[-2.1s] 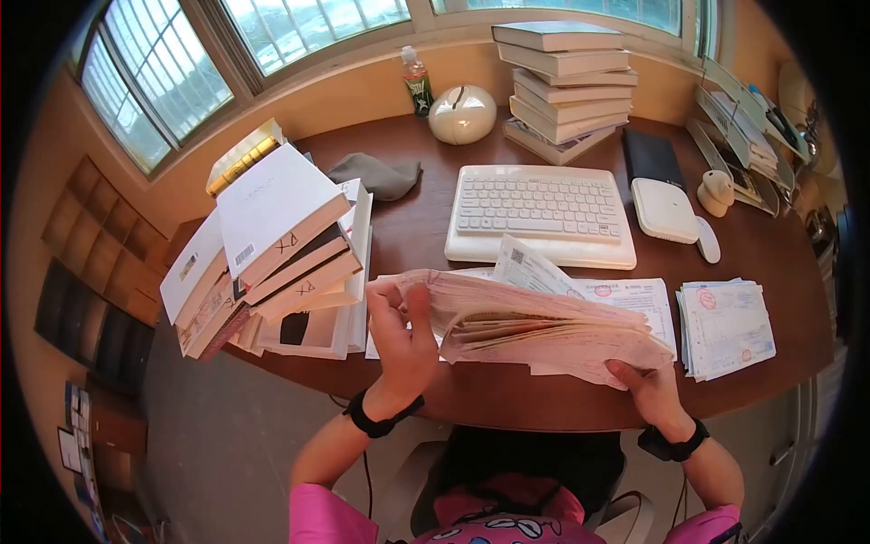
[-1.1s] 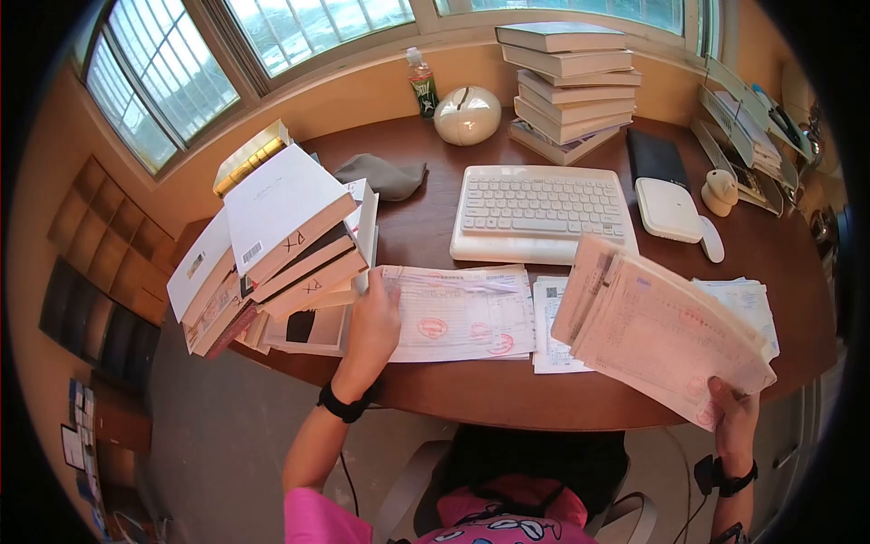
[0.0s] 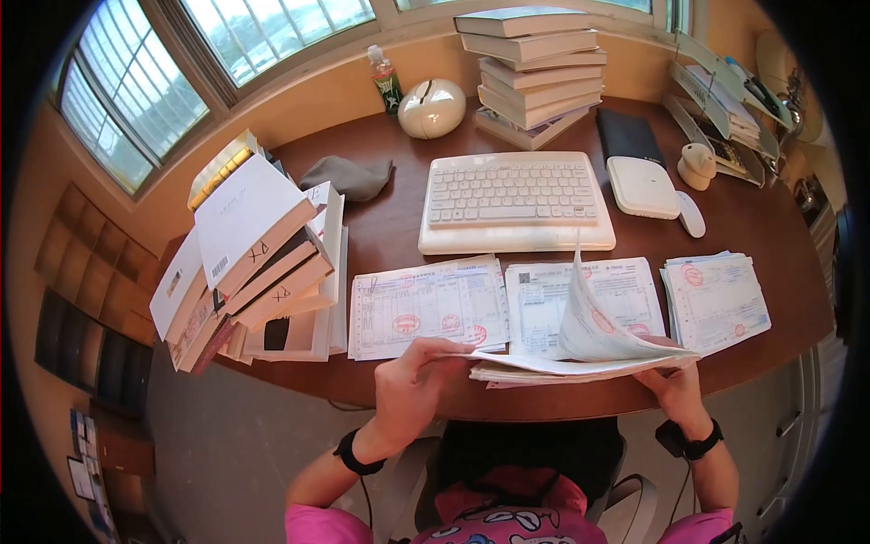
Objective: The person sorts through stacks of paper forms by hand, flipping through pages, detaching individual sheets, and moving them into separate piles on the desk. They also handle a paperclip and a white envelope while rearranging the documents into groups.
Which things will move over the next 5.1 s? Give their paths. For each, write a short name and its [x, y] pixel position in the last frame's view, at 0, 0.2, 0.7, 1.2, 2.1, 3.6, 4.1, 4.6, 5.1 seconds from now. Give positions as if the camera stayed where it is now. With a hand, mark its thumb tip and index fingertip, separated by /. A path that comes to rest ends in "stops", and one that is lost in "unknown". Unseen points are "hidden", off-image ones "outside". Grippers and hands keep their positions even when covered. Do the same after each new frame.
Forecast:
thick stack of paper forms: [585, 364] [575, 393] [600, 408] [605, 373] [619, 403] [607, 361] [590, 360] [588, 360] [583, 358]
clipped forms with orange oval stamp: hidden [528, 357] [547, 341] [561, 358] [556, 368] [552, 397] [517, 400] [435, 299] [419, 334]
left hand: [454, 358]/[453, 345] [442, 341]/[445, 334] [461, 334]/[450, 314] [499, 349]/[472, 309] [525, 380]/[494, 302] [532, 375]/[547, 368] [473, 399]/[492, 389] [364, 294]/[359, 293] [383, 313]/[380, 316]
right hand: [633, 369]/[635, 344] [635, 372]/[635, 338] [650, 358]/[650, 330] [663, 352]/[644, 342] [658, 388]/[647, 369] [650, 377]/[640, 355] [649, 379]/[640, 355] stops

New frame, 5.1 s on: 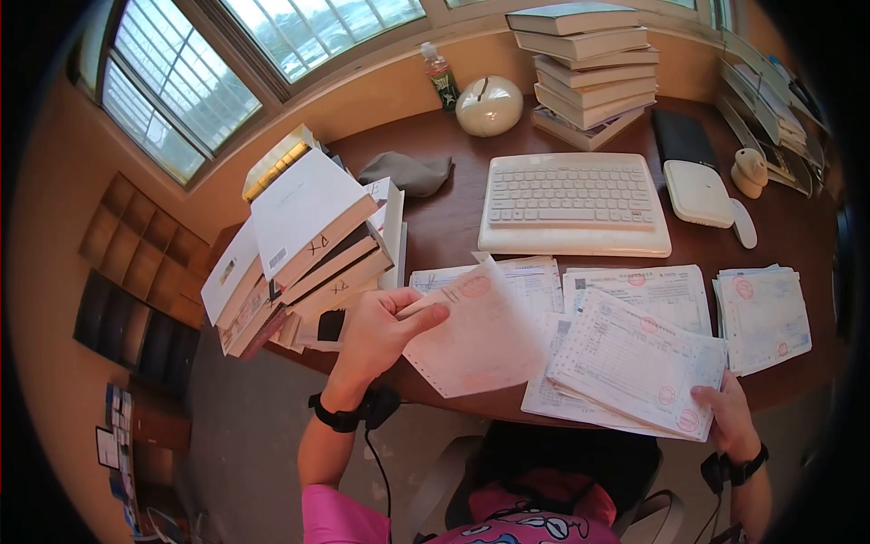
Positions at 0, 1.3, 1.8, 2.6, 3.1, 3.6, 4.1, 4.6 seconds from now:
thick stack of paper forms: [632, 367] [601, 414] [613, 414] [633, 413] [650, 404] [658, 382] [660, 377] [637, 364]
clipped forms with orange oval stamp: [476, 333] [640, 360] [647, 369] [637, 385] [649, 377] [647, 372] [644, 367] [642, 362]
left hand: [441, 310]/[438, 313] [576, 362]/[561, 305] [588, 342]/[581, 307] [562, 371]/[578, 353] [583, 388]/[596, 334] [606, 401]/[598, 314] [591, 383]/[590, 333] [577, 354]/[564, 323]
right hand: [694, 396]/[691, 362] [707, 370]/[694, 358] [689, 394]/[692, 367] [701, 391]/[699, 383] [700, 396]/[710, 374] [702, 405]/[716, 365] [697, 408]/[717, 370] [696, 382]/[711, 346]

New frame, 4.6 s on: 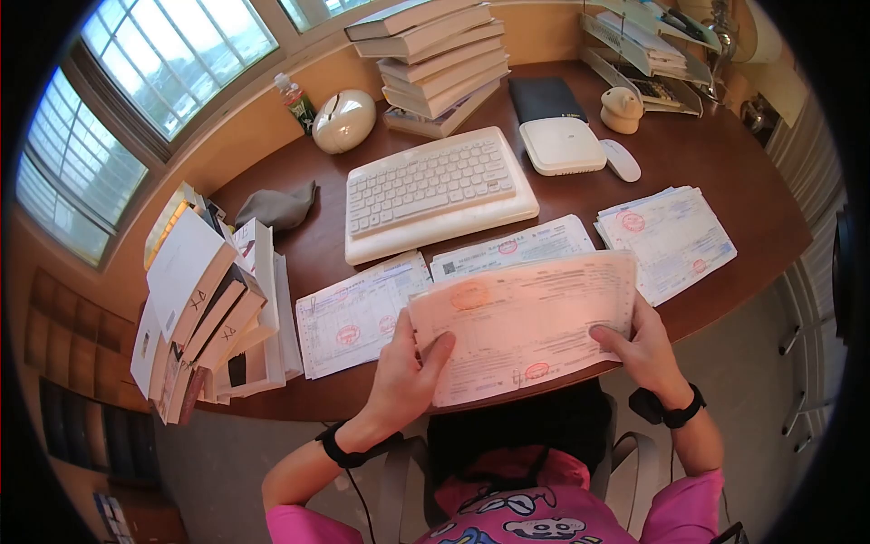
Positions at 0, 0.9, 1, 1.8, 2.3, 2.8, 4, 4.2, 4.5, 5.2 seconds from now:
thick stack of paper forms: [523, 329] [461, 322] stops
clipped forms with orange oval stamp: [523, 326] [490, 332] [488, 332] [450, 302] [474, 317] [475, 339] [486, 339] [566, 392] [581, 394] [584, 415]
metal paperclip: hidden hidden hidden [534, 323] hidden hidden hidden [542, 316] [555, 323] [593, 331]
left hand: [449, 337]/[431, 311] [440, 403]/[456, 366] [438, 401]/[455, 369] [445, 368]/[431, 330] [450, 367]/[442, 348] [447, 367]/[443, 363] [447, 371]/[438, 358] [520, 414]/[506, 389] [541, 433]/[540, 406] [541, 450]/[524, 439]
right hand: [595, 328]/[603, 288] [507, 388]/[510, 376] [498, 392]/[504, 377] [515, 349]/[522, 321] [532, 348]/[557, 323] [539, 352]/[545, 338] [551, 328]/[567, 301] [577, 323]/[557, 297] [581, 314]/[542, 303] [584, 353]/[590, 306]

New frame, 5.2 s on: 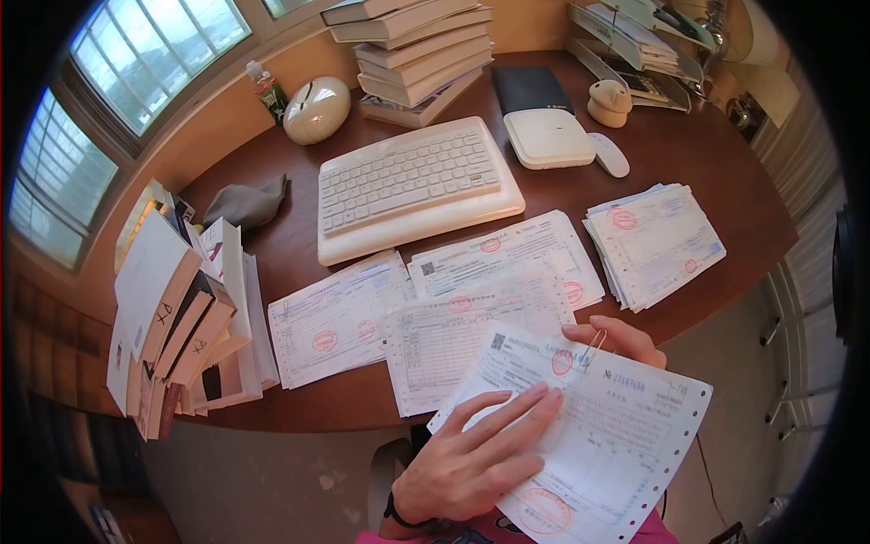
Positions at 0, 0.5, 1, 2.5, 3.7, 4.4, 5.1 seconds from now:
thick stack of paper forms: [455, 345] [455, 345] [455, 345] [455, 345] [476, 340] [492, 352] [478, 364]
clipped forms with orange oval stamp: [585, 435] [410, 391] [495, 447] [475, 390] hidden hidden hidden
metal paperclip: [594, 347] [587, 300] hidden hidden hidden hidden hidden
left hand: [539, 469]/[521, 459] [409, 415]/[404, 398] [461, 468]/[450, 457] [467, 455]/[481, 443] [422, 376]/[388, 354] [428, 402]/[417, 391] [414, 383]/[393, 365]
right hand: [585, 370]/[590, 320] [596, 309]/[600, 282] [577, 318]/[555, 296] [549, 398]/[535, 366] [561, 366]/[567, 308] [565, 360]/[593, 302] [561, 362]/[582, 316]

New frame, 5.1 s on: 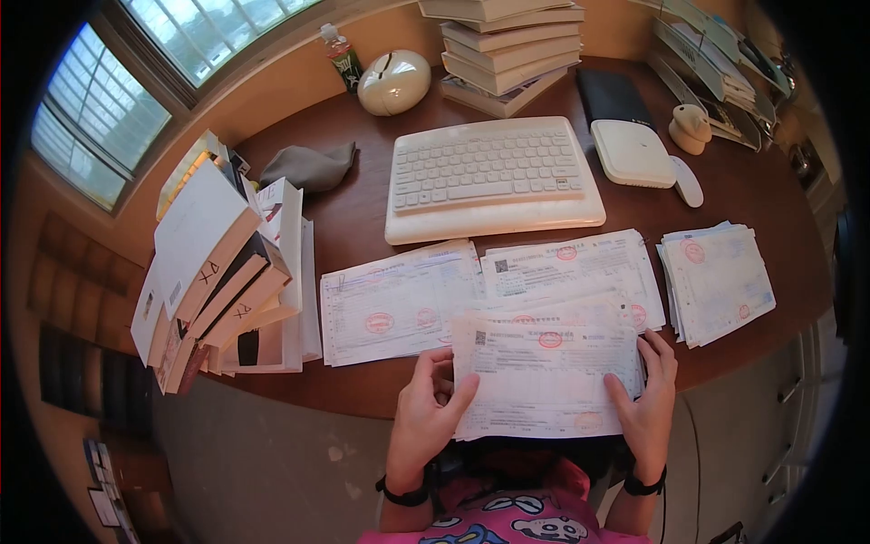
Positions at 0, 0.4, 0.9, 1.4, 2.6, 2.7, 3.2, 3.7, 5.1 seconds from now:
thick stack of paper forms: [546, 377] [557, 379] [548, 359] [545, 362] [588, 369] [583, 371] [574, 410] [547, 359] [566, 379]
left hand: [470, 383]/[449, 360] [479, 397]/[453, 356] [458, 370]/[442, 352] [469, 372]/[450, 356] [524, 410]/[512, 368] [519, 404]/[504, 365] [497, 431]/[483, 421] [476, 374]/[446, 344] [487, 369]/[473, 363]
right hand: [614, 385]/[643, 342] [616, 382]/[646, 344] [609, 373]/[628, 344] [602, 375]/[620, 349] [611, 390]/[653, 327] [616, 391]/[656, 321] [637, 394]/[653, 370] [609, 376]/[645, 334] [622, 380]/[646, 342]

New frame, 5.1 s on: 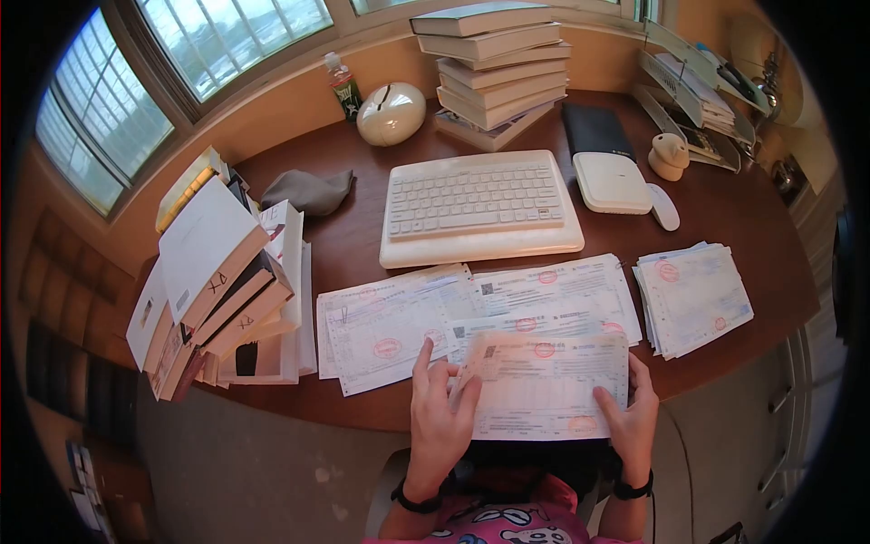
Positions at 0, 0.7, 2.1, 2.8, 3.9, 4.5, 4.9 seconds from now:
thick stack of paper forms: [546, 388] [554, 384] [553, 399] [540, 393] [523, 360] [528, 353] [527, 361]
left hand: [474, 380]/[461, 375] [495, 390]/[486, 376] [455, 419]/[432, 372] [488, 421]/[489, 395] [467, 401]/[461, 386] [458, 372]/[454, 360] [458, 392]/[457, 379]
right hand: [601, 390]/[623, 355] [609, 384]/[630, 352] [635, 389]/[635, 375] [602, 396]/[635, 335] [638, 239]/[641, 239] [606, 293]/[593, 261] [612, 260]/[611, 245]

